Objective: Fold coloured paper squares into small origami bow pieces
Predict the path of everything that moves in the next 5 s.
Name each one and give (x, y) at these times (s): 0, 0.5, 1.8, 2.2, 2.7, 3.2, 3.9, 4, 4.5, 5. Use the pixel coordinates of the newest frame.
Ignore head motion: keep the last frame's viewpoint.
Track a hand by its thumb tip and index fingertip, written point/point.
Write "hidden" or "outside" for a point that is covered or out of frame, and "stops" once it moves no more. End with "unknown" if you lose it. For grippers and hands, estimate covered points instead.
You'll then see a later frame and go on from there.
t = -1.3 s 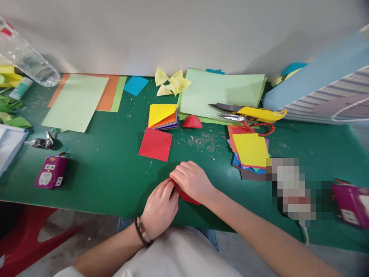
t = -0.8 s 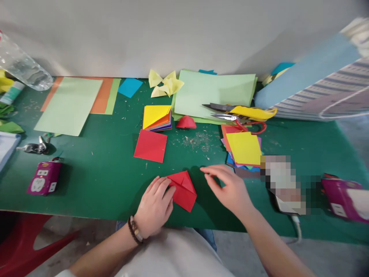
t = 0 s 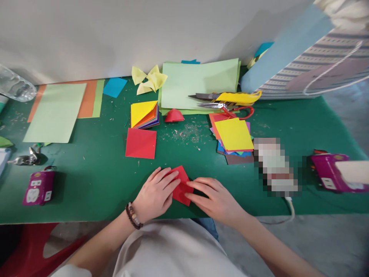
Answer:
red folded origami paper: (179, 185) (177, 182) stops
left hand: (172, 193)/(182, 181) (171, 192)/(180, 187) (174, 194)/(180, 191) (173, 193)/(181, 190) (174, 193)/(181, 189) (176, 193)/(181, 189) (177, 193)/(181, 190) (177, 194)/(181, 190) (172, 191)/(182, 186) (172, 191)/(181, 186)
right hand: (195, 197)/(185, 195) (189, 191)/(185, 187) (185, 183)/(184, 184) (184, 184)/(183, 183) (189, 187)/(181, 186) (189, 187)/(182, 187) (192, 185)/(189, 188) (198, 182)/(196, 189) (191, 187)/(189, 190) (177, 195)/(176, 199)

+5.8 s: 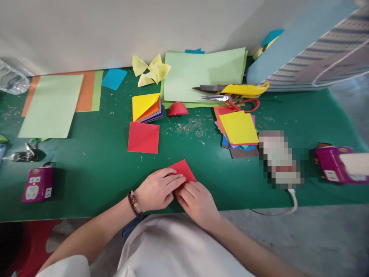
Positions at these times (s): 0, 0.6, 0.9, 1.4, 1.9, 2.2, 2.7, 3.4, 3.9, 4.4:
left hand: (173, 190)/(186, 180) (175, 188)/(186, 181) (176, 188)/(186, 181) (178, 190)/(185, 183) (171, 187)/(186, 181) (172, 186)/(186, 181) (179, 188)/(185, 184) stops
right hand: (178, 192)/(178, 197) (182, 189)/(182, 195) (196, 183)/(196, 188) (201, 178)/(201, 186) (199, 181)/(200, 187) (192, 183)/(192, 189) (192, 183)/(191, 191) (199, 180)/(198, 188) (191, 176)/(192, 181) (183, 166)/(183, 173)

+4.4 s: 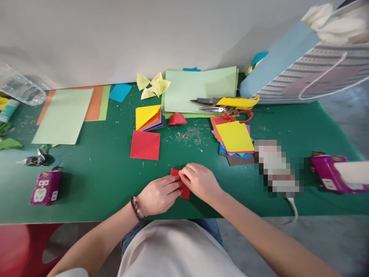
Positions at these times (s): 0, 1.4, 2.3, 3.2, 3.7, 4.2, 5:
red folded origami paper: (180, 184) (174, 113) (200, 118) (188, 108) (190, 111) (173, 111) (187, 112)
left hand: (177, 196)/(183, 192) (168, 103)/(153, 80) (176, 106)/(177, 131) (178, 118)/(174, 110) (177, 109)/(176, 104) (166, 102)/(173, 98) (172, 108)/(177, 98)
right hand: (183, 173)/(184, 179) (191, 120)/(184, 95) (225, 86)/(217, 72) (226, 90)/(219, 78) (224, 89)/(217, 82) (200, 116)/(183, 109) (213, 108)/(201, 98)

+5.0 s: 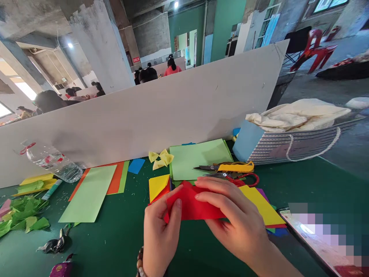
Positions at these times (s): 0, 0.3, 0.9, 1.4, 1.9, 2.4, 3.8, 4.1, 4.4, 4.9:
red folded origami paper: (190, 203) (195, 206) (194, 216) (189, 213) (190, 200) (189, 200) (199, 204) (201, 205) (207, 213) (205, 211)
left hand: (179, 200)/(183, 188) (182, 206)/(190, 191) (183, 209)/(188, 209) (177, 208)/(184, 209) (173, 200)/(158, 177) (202, 220)/(176, 180) (184, 211)/(191, 212) (187, 213)/(199, 220) (194, 221)/(205, 231) (186, 217)/(195, 226)
right hand: (208, 201)/(195, 198) (209, 200)/(198, 199) (204, 213)/(194, 217) (195, 215)/(185, 215) (208, 198)/(193, 194) (201, 200)/(190, 195) (208, 196)/(203, 196) (208, 195)/(203, 195) (211, 200)/(198, 194) (208, 202)/(201, 194)

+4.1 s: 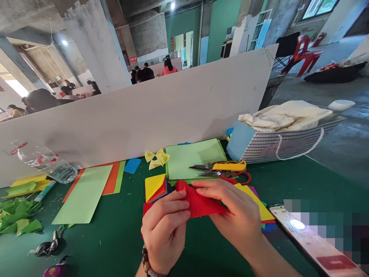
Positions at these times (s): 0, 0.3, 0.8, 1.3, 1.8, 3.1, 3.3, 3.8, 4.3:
red folded origami paper: (195, 203) (201, 210) (198, 209) (196, 209) (190, 207) (195, 225) (194, 223) (203, 234) (199, 233)
left hand: (182, 211)/(193, 218) (188, 219)/(198, 228) (181, 215)/(189, 223) (183, 214)/(187, 220) (178, 209)/(182, 211) (188, 211)/(182, 215) (188, 210)/(182, 212) (190, 217)/(189, 214) (189, 218)/(185, 203)
right hand: (202, 194)/(196, 193) (205, 198)/(192, 192) (202, 200)/(195, 193) (202, 202)/(191, 194) (194, 203)/(184, 192) (198, 209)/(196, 211) (200, 205)/(199, 210) (197, 217)/(196, 217) (196, 210)/(196, 214)

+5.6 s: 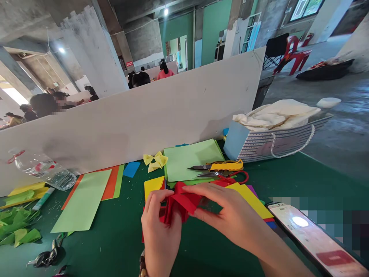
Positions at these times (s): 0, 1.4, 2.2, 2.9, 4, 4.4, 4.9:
red folded origami paper: (182, 204) (183, 208) (187, 208) stops
left hand: (172, 206)/(175, 194) (175, 207)/(181, 201) (182, 206)/(189, 193) (182, 202)/(181, 194) (182, 205)/(178, 196) (188, 210)/(181, 195) (186, 210)/(181, 195)
right hand: (193, 207)/(181, 190) (194, 198)/(188, 198) (192, 202)/(188, 203) (189, 196)/(188, 199) (196, 204)/(191, 210) (196, 202)/(196, 210) (197, 206)/(185, 192)

